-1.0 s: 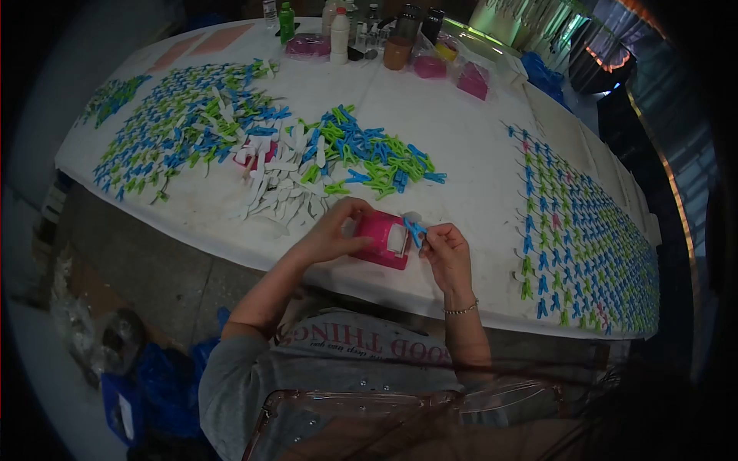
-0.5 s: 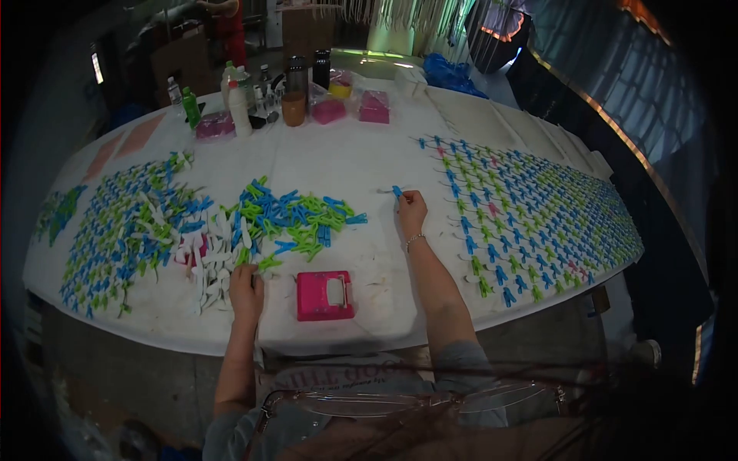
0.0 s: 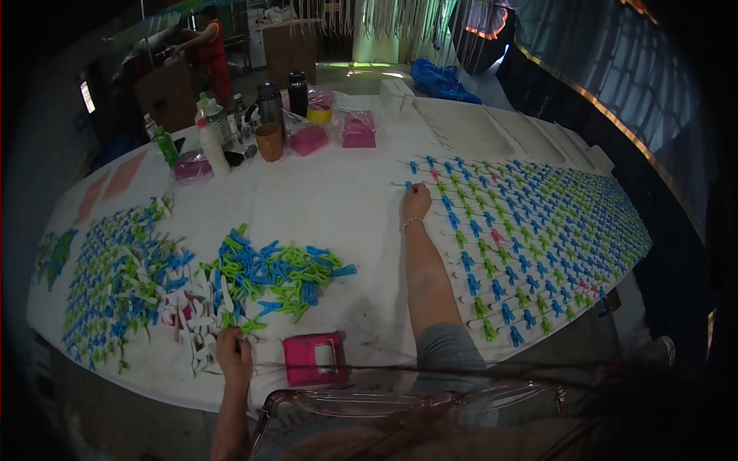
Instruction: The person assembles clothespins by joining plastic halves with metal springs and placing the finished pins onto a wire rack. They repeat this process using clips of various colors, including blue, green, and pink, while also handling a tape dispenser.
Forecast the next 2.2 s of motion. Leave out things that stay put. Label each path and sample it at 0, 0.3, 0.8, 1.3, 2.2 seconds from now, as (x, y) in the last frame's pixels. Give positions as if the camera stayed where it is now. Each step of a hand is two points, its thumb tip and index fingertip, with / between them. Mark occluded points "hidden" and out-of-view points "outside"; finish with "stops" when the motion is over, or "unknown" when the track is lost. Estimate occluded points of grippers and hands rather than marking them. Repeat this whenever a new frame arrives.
white strip: hidden hidden hidden (231, 345) (292, 338)
left hand: (242, 342)/(239, 333) (243, 341)/(239, 332) (243, 341)/(239, 331) (235, 343)/(230, 340) (274, 329)/(273, 317)
right hand: (412, 189)/(413, 189) (419, 180)/(419, 179) (410, 187)/(417, 180) (354, 246)/(359, 241) (313, 348)/(310, 341)

